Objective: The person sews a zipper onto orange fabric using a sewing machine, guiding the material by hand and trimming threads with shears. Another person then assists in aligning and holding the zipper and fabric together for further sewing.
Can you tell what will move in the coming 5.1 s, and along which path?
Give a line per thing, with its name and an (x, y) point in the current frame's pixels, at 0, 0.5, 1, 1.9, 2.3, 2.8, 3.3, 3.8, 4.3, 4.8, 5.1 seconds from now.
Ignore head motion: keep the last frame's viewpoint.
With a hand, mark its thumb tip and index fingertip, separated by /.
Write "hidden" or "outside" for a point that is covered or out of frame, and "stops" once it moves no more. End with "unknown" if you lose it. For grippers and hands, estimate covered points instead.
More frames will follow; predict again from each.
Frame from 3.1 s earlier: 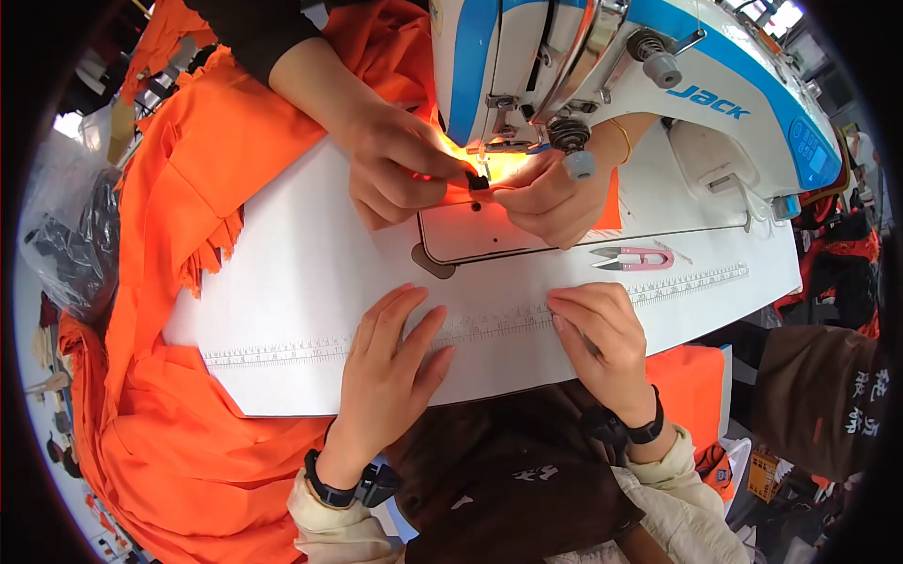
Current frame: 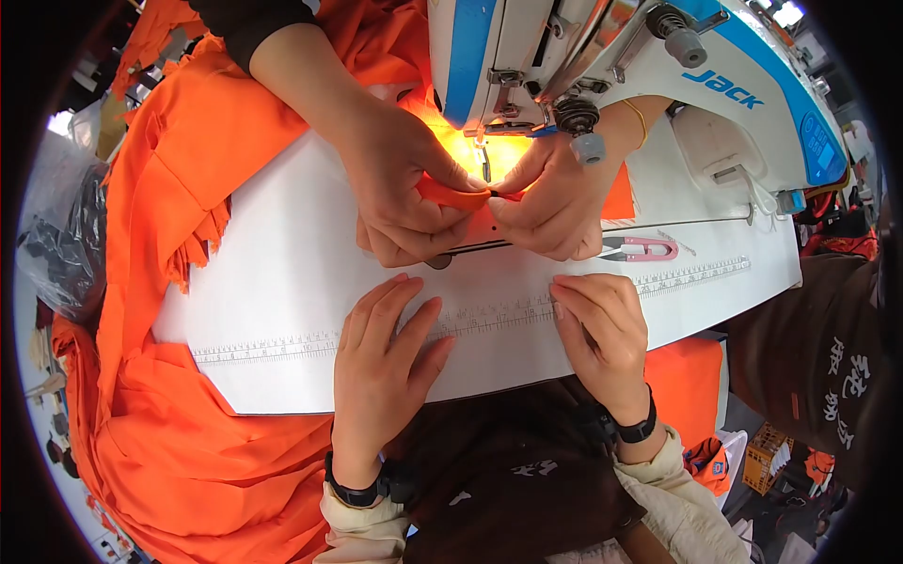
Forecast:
orange fabric piece with black zipper strip: (483, 164) (483, 164) (483, 164) (483, 164) (483, 164) (483, 164) (483, 164) (472, 171) (481, 172) (477, 172) (470, 188)
left hand: (444, 341)/(435, 307) (410, 308)/(416, 280) (424, 295)/(434, 271) (470, 234)/(480, 217) (462, 244)/(474, 228) (466, 252)/(472, 229) (462, 264)/(473, 245) (467, 259)/(479, 235) (457, 228)/(458, 221) (474, 226)/(475, 213) (454, 215)/(451, 193)

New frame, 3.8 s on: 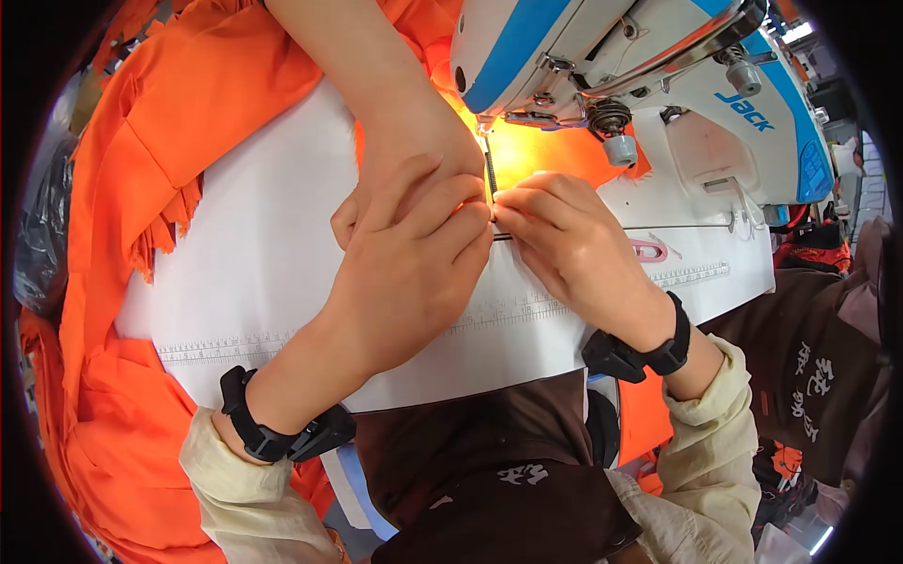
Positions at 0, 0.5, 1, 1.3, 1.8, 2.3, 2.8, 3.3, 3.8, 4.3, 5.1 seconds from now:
orange fabric piece with black zipper strip: (497, 158) (488, 155) (490, 146) (511, 147) (507, 142) (482, 156) (478, 162) (475, 169) stops
left hand: (466, 252)/(483, 228) (456, 219)/(457, 212) (472, 217)/(476, 204) (456, 204)/(455, 181) (417, 182)/(438, 168) (422, 253)/(438, 219) (465, 228)/(475, 212) (455, 245)/(465, 225) (453, 268)/(473, 226) (454, 251)/(488, 216) (440, 252)/(492, 217)
right hand: (524, 246)/(498, 211) (519, 235)/(503, 210) (505, 221)/(501, 202) (508, 210)/(507, 193) (518, 187)/(514, 172) (509, 210)/(498, 190) (507, 227)/(501, 203) (512, 238)/(502, 211) (499, 306)/(509, 215) (553, 259)/(552, 202) (538, 235)/(522, 215)

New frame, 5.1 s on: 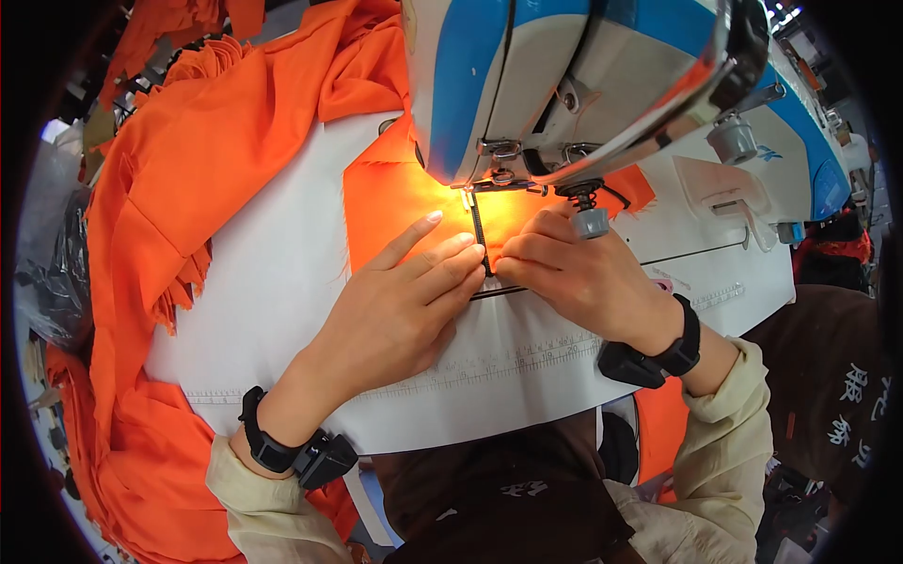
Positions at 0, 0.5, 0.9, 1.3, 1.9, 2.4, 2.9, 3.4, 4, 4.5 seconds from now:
left hand: (433, 309)/(480, 274) (433, 315)/(481, 275) (451, 309)/(473, 277) (455, 312)/(477, 279) (443, 314)/(475, 274) (454, 322)/(468, 277) (452, 302)/(475, 272) (447, 300)/(473, 265) (454, 317)/(472, 279) (452, 316)/(473, 277)
right hand: (530, 286)/(512, 267) (565, 308)/(550, 281) (515, 342)/(506, 276) (500, 342)/(495, 276) (519, 339)/(504, 285) (503, 340)/(490, 289) (520, 306)/(504, 262) (523, 308)/(480, 270) (529, 321)/(505, 282) (537, 318)/(509, 275)

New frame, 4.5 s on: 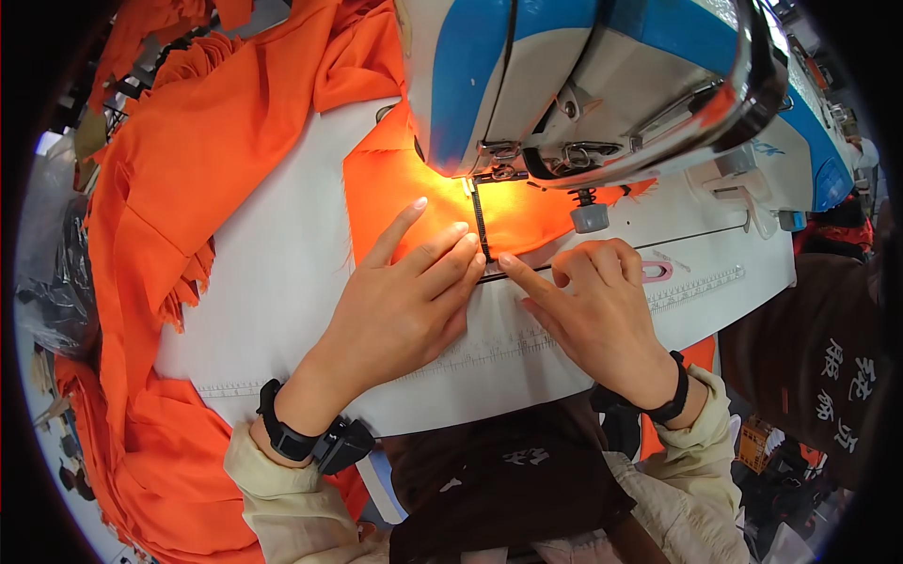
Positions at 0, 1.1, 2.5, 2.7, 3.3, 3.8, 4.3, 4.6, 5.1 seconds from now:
orange fabric piece with black zipper strip: (471, 206) (462, 208) (494, 210) (489, 210) (492, 211) (477, 219) (479, 210) stops
left hand: (456, 300)/(476, 261) (442, 302)/(480, 263) (448, 315)/(472, 265) (450, 313)/(473, 266) (448, 314)/(476, 263) (457, 313)/(476, 261) (460, 316)/(473, 275) (457, 323)/(461, 298) (460, 334)/(465, 309)
right hand: (540, 300)/(512, 259) (529, 271)/(512, 248) (477, 334)/(504, 262) (476, 332)/(500, 261) (497, 328)/(503, 259) (497, 327)/(499, 263) (499, 334)/(504, 265) (489, 341)/(498, 269) (477, 352)/(502, 263)

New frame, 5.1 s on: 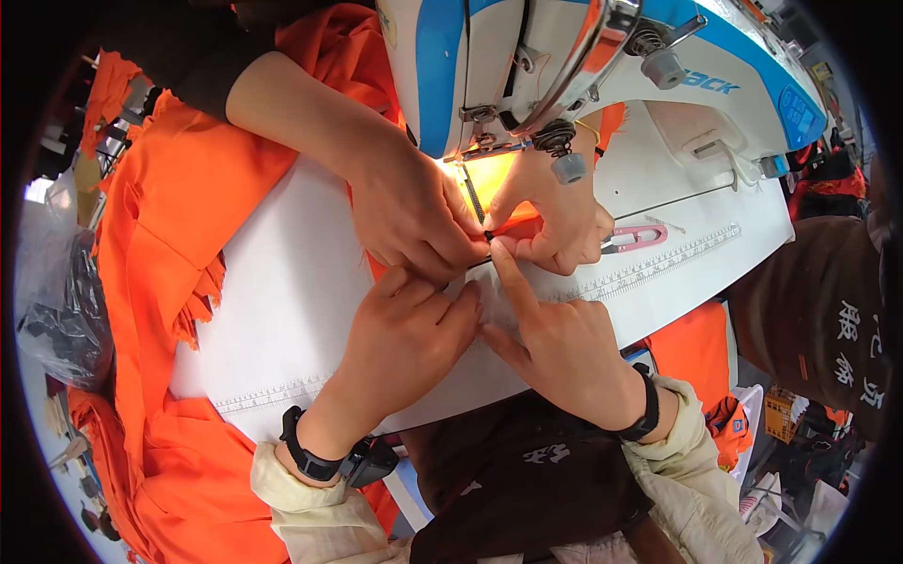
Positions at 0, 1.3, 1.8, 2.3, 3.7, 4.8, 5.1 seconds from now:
left hand: (469, 315)/(470, 289) (469, 361)/(489, 336) (486, 384)/(506, 354) (482, 386)/(502, 353) (496, 407)/(522, 378) (458, 318)/(464, 278) (456, 323)/(464, 290)
right hand: (487, 332)/(500, 240) (527, 347)/(523, 312) (530, 351)/(526, 320) (531, 355)/(524, 330) (548, 370)/(539, 349) (506, 322)/(509, 271) (491, 310)/(500, 255)

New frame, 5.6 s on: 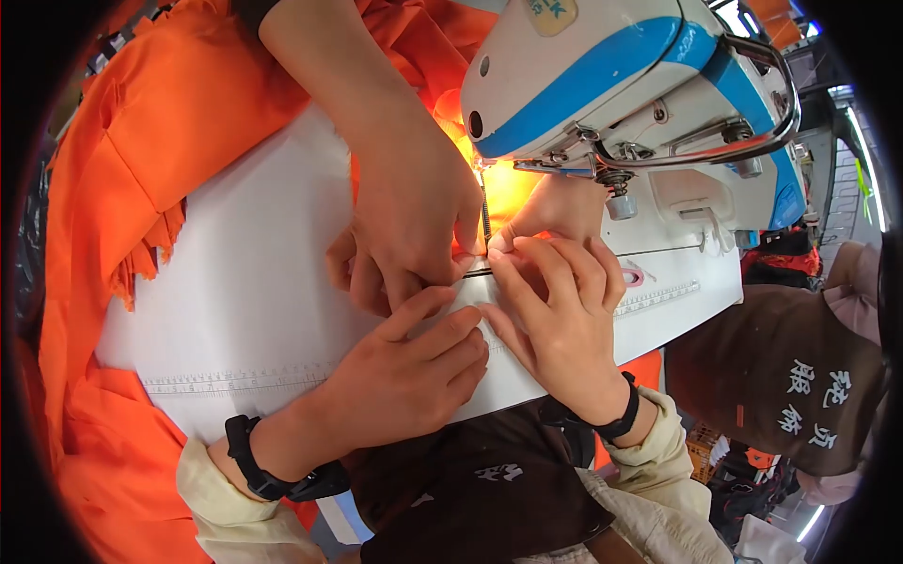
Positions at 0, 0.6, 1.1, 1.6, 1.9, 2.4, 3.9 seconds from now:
orange fabric piece with black zipper strip: (494, 195) (492, 188) (467, 200) (480, 185) (480, 178) (478, 187) (461, 177)
left hand: (461, 367)/(468, 355) (462, 375)/(468, 364) (465, 381)/(476, 364) (455, 276)/(484, 232) (464, 263)/(480, 216) (457, 284)/(468, 249) (461, 287)/(469, 246)

